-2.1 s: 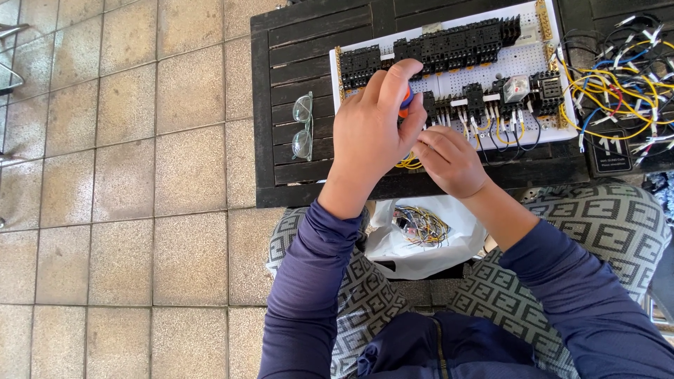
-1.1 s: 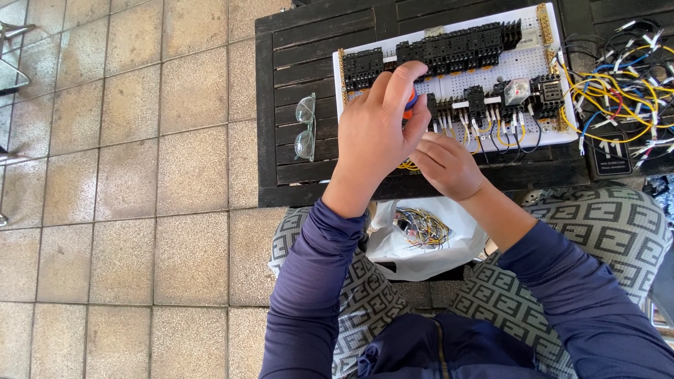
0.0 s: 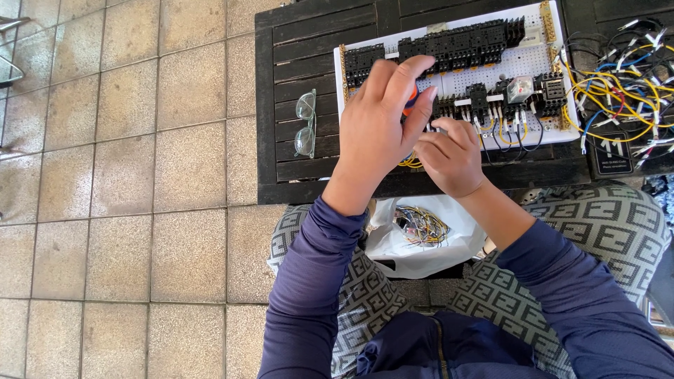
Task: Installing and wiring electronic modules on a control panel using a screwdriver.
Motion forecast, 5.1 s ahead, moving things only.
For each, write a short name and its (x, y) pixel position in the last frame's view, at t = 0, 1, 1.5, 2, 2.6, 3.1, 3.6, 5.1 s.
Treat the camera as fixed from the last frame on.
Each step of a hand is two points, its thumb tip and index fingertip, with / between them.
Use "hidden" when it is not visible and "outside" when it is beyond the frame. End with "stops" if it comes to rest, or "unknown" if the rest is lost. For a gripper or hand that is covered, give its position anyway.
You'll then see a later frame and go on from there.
orange and blue screwdriver: (411, 99) (418, 101) (426, 103) (432, 96) (378, 79) (341, 86) (358, 105) hidden
yellow wire with white ends: (410, 162) (410, 163) (408, 163) (408, 163) (407, 162) (387, 148) (391, 159) hidden
left hand: (429, 89)/(426, 60) (445, 92)/(454, 66) (422, 85)/(447, 60) (439, 93)/(450, 60) (386, 75)/(385, 47) (353, 80)/(347, 51) (370, 99)/(370, 77) (374, 116)/(399, 85)
right hand: (421, 133)/(419, 148) (421, 133)/(420, 147) (415, 134)/(415, 144) (423, 132)/(421, 148) (393, 158)/(398, 157) (382, 136)/(386, 148) (387, 148)/(392, 161) (389, 143)/(390, 158)

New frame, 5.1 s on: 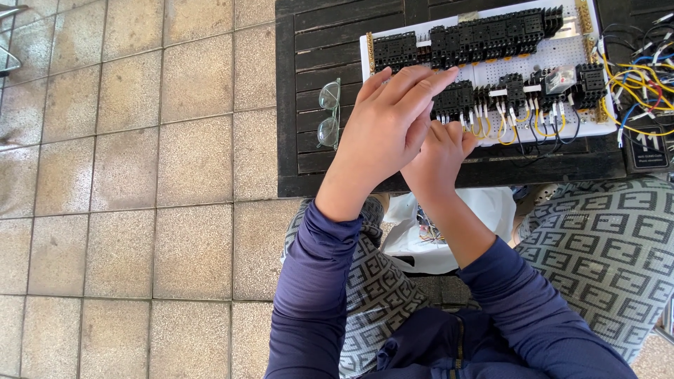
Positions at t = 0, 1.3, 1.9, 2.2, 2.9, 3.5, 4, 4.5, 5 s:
orange and blue screwdriver: hidden hidden hidden hidden hidden hidden hidden (419, 94) (401, 98)
yellow wire with white ends: hidden (435, 152) (435, 152) (431, 155) (420, 154) hidden hidden hidden hidden
left hand: (418, 103)/(452, 70) (414, 99)/(445, 66) (412, 100)/(441, 66) (415, 99)/(443, 67) (413, 97)/(441, 67) (416, 95)/(446, 67) (421, 97)/(454, 70) (417, 99)/(435, 48) (406, 95)/(411, 39)
right hand: (419, 136)/(420, 151) (422, 157)/(425, 164) (429, 162)/(434, 162) (432, 152)/(436, 155) (427, 145)/(427, 161) (429, 147)/(428, 164) (425, 144)/(424, 157) (426, 145)/(421, 159) (417, 141)/(415, 148)

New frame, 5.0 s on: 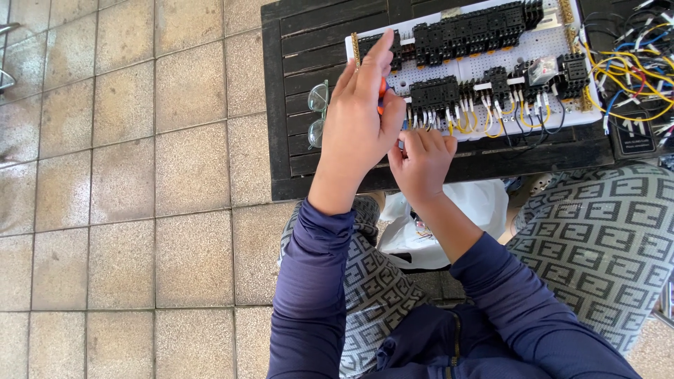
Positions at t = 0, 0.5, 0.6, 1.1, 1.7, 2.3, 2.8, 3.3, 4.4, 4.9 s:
orange and blue screwdriver: (382, 97) (393, 93) (393, 98) (392, 93) (400, 86) (401, 87) (392, 94) (403, 82) hidden (461, 73)
left hand: (388, 93)/(388, 38) (385, 94)/(407, 53) (410, 96)/(408, 51) (410, 89)/(408, 52) (392, 85)/(410, 50) (403, 91)/(414, 42) (401, 85)/(401, 38) (420, 74)/(417, 46) (481, 66)/(471, 63) (482, 45)/(462, 31)
right hand: (405, 138)/(403, 146) (404, 137)/(401, 143) (408, 141)/(407, 152) (399, 134)/(401, 143) (397, 133)/(401, 143) (403, 137)/(401, 144) (395, 132)/(400, 142) (398, 170)/(407, 127) (434, 173)/(431, 153) outside

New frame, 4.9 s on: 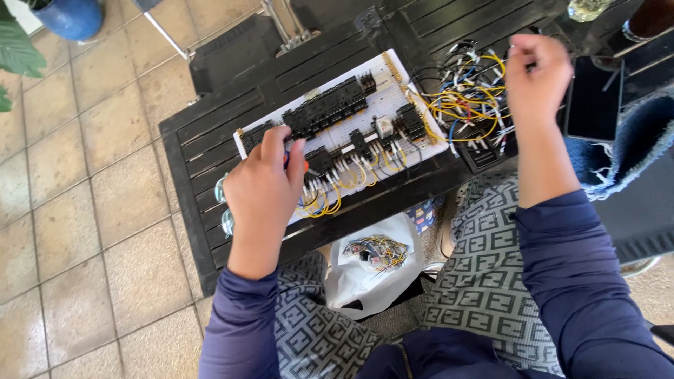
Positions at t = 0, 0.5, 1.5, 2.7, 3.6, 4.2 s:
orange and blue screwdriver: (295, 164) (298, 163) (303, 166) (291, 200) (313, 226) (304, 236)
yellow wire with white ends: hidden (461, 100) (476, 98) (378, 190) (333, 203) (319, 221)
left hand: (301, 141)/(283, 134) (287, 157)/(281, 119) (309, 156)/(292, 128) (312, 181)/(276, 152) (295, 188)/(304, 197) (286, 195)/(289, 204)
right hand: (520, 50)/(514, 41) (446, 103)/(444, 103) (469, 76)/(468, 69) (363, 175)/(356, 174) (351, 204)/(350, 204) (329, 216)/(333, 215)

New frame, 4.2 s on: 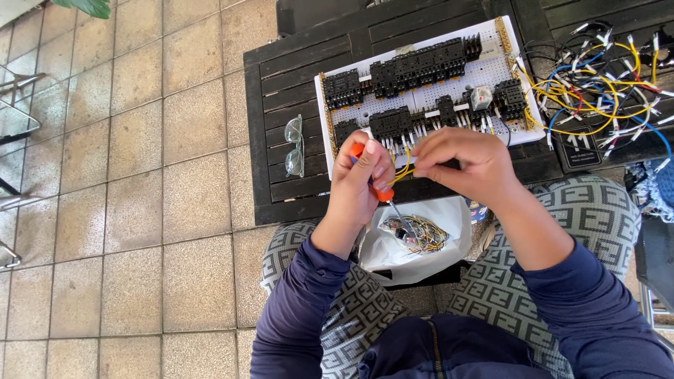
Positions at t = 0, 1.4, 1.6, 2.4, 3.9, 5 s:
orange and blue screwdriver: (379, 186) (306, 128) (345, 125) (372, 119) (393, 123) (392, 117)
left hand: (372, 141)/(373, 150) (315, 115)/(308, 87) (357, 125)/(352, 95) (376, 116)/(384, 94) (418, 109)/(400, 89) (398, 121)/(402, 80)
right hand: (412, 172)/(419, 171) (404, 159)/(403, 154) (401, 150)/(402, 152) (401, 153)/(401, 158) (398, 154)/(404, 164) (400, 147)/(406, 163)

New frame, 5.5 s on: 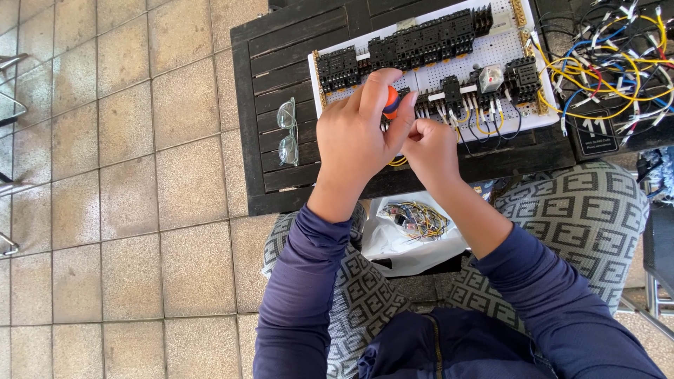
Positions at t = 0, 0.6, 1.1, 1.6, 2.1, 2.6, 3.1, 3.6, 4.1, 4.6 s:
orange and blue screwdriver: (391, 103) (397, 100) (396, 100) (396, 101) (396, 102) (397, 94) (400, 90) (389, 93) (385, 89) (382, 84)
yellow wire with white ends: (397, 163) (398, 163) (395, 164) (397, 164) (396, 164) (395, 163) (392, 163) (385, 162) (385, 165) (377, 168)
left hand: (412, 95)/(395, 80) (396, 99)/(408, 60) (405, 92)/(410, 70) (404, 98)/(410, 72) (388, 96)/(395, 64) (383, 95)/(400, 61) (390, 92)/(408, 62) (407, 92)/(407, 65) (396, 91)/(407, 69) (389, 82)/(382, 50)
right hand: (403, 140)/(409, 150) (403, 135)/(403, 143) (402, 135)/(405, 144) (408, 138)/(404, 144) (398, 133)/(402, 142) (398, 133)/(403, 143) (397, 133)/(404, 146) (396, 133)/(404, 144) (396, 141)/(403, 145) (363, 164)/(369, 158)

